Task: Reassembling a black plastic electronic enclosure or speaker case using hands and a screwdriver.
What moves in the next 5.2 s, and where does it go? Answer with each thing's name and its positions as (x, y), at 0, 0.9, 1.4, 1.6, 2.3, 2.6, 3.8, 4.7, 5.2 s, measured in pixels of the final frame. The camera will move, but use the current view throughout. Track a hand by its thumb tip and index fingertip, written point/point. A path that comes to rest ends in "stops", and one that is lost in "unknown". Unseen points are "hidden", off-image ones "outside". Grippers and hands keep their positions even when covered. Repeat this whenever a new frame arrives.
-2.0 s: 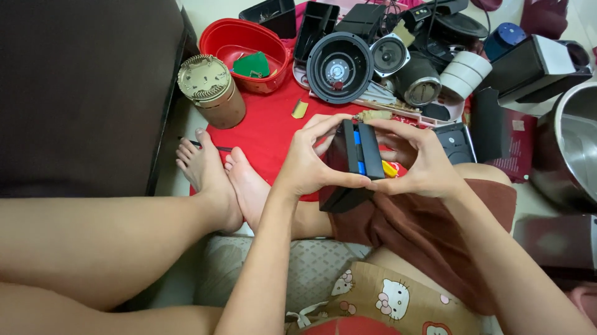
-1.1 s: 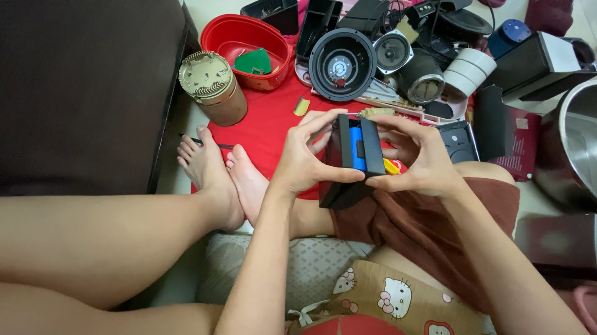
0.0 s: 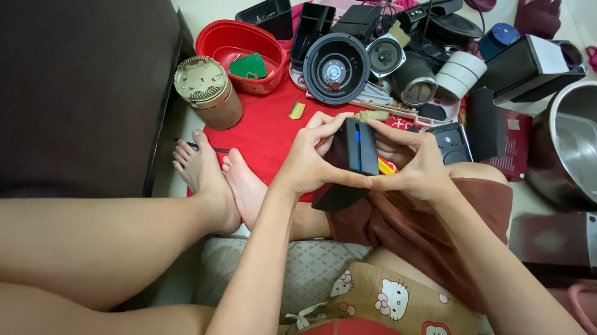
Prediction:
black plastic speaker case: (350, 163) (334, 153) (333, 150) (339, 153) (355, 164) (361, 172) (362, 176) (323, 176) (336, 172)
left hand: (370, 184)/(357, 113) (350, 180)/(338, 125) (340, 167)/(334, 132) (343, 169)/(339, 136) (356, 160)/(353, 128) (368, 163)/(360, 139) (358, 156)/(355, 143) (273, 139)/(311, 153) (301, 134)/(328, 138)
right hand: (363, 189)/(369, 121) (314, 180)/(356, 130) (331, 164)/(339, 117) (339, 164)/(343, 125) (378, 147)/(376, 127) (371, 162)/(372, 136) (347, 178)/(375, 145) (323, 184)/(340, 157) (361, 154)/(357, 149)

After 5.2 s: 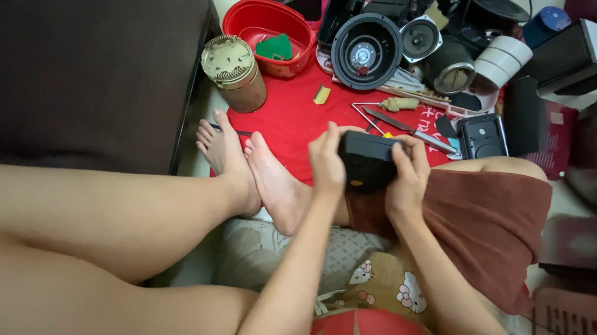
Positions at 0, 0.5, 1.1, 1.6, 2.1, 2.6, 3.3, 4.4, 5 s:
black plastic speaker case: (368, 162) (398, 166) (408, 167) (354, 158) (337, 154) (335, 162) (344, 168) (344, 163) (339, 164)
left hand: (334, 121)/(362, 127) (405, 167)/(401, 144) (421, 175)/(413, 149) (322, 122)/(345, 136) (284, 138)/(318, 146) (292, 133)/(319, 146) (342, 112)/(339, 148) (306, 123)/(339, 135) (305, 127)/(339, 140)
right hand: (395, 144)/(391, 139) (451, 131)/(419, 139) (450, 132)/(421, 142) (415, 125)/(376, 129) (384, 106)/(353, 112) (350, 117)/(355, 129) (348, 120)/(359, 136) (359, 119)/(366, 127) (350, 128)/(352, 137)

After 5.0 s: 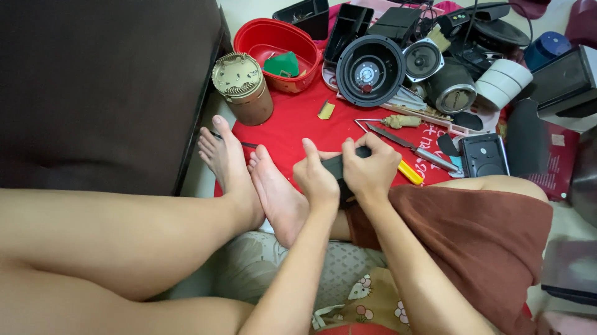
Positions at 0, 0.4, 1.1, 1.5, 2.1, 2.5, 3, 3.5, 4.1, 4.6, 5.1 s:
black plastic speaker case: (340, 175) (381, 161) (389, 165) (390, 165) (353, 159) (354, 172) (357, 171) stops
left hand: (307, 139)/(341, 152) (402, 164)/(388, 140) (407, 186)/(387, 147) (385, 185)/(376, 151) (354, 180)/(338, 161) (361, 181)/(336, 162) (362, 182)/(338, 164) (365, 183)/(340, 165) (360, 183)/(340, 164) (372, 188)/(341, 163) (371, 188)/(340, 165)
right hand: (352, 140)/(353, 149) (403, 130)/(398, 134) (412, 134)/(411, 138) (393, 132)/(392, 138) (335, 125)/(347, 144) (332, 136)/(342, 141) (349, 120)/(354, 142) (361, 118)/(361, 142) stops

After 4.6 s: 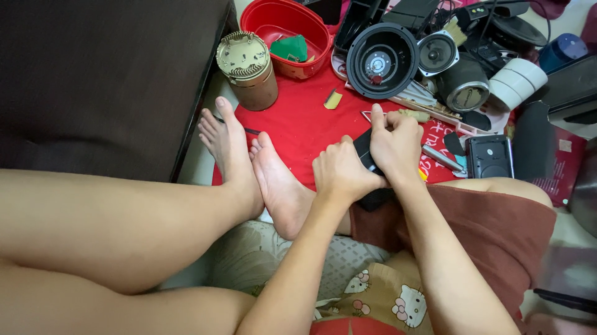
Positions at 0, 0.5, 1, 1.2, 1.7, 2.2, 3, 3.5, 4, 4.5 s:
black plastic speaker case: (372, 167) (371, 167) (371, 168) (371, 168) (375, 168) (378, 172) (366, 173) (363, 177) (362, 184) (362, 189)
left hand: (385, 185)/(353, 157) (385, 186)/(351, 158) (380, 182)/(351, 157) (375, 180)/(351, 158) (379, 181)/(357, 155) (370, 130)/(370, 145) (318, 145)/(346, 155) (326, 139)/(351, 156) (329, 137)/(349, 155) (318, 140)/(339, 155)
right hand: (379, 108)/(372, 136) (376, 108)/(371, 135) (377, 107)/(371, 136) (377, 107)/(371, 136) (386, 107)/(380, 135) (400, 108)/(391, 136) (386, 116)/(383, 143) (369, 129)/(380, 144) (351, 129)/(368, 149) (338, 121)/(356, 145)

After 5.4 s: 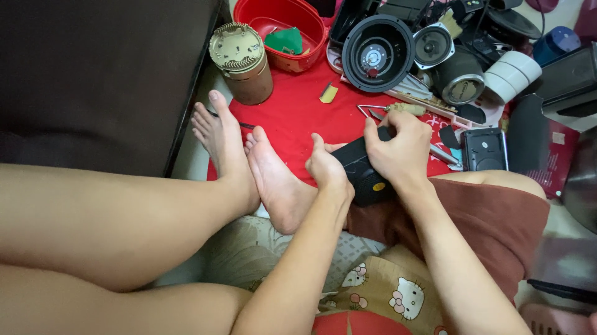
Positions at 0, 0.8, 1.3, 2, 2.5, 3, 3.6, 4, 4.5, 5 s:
right hand: (369, 119)/(378, 133) (375, 111)/(376, 132) (385, 117)/(382, 141) (389, 120)/(388, 142) (388, 120)/(388, 140) (388, 120)/(387, 140) (386, 121)/(387, 140) stops

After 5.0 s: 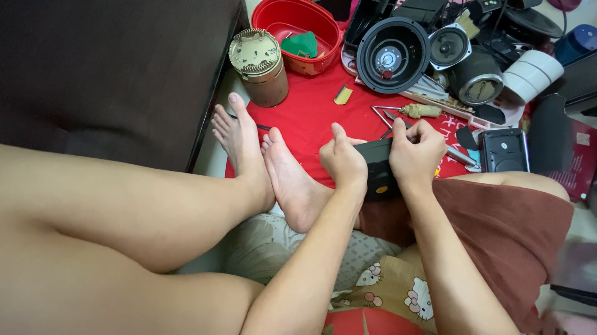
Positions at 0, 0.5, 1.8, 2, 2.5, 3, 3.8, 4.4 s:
right hand: (401, 120)/(402, 137) (400, 119)/(402, 135) (399, 119)/(402, 133) (400, 120)/(402, 135) (373, 119)/(387, 141) (371, 118)/(382, 142) (393, 124)/(393, 131) (396, 127)/(393, 129)

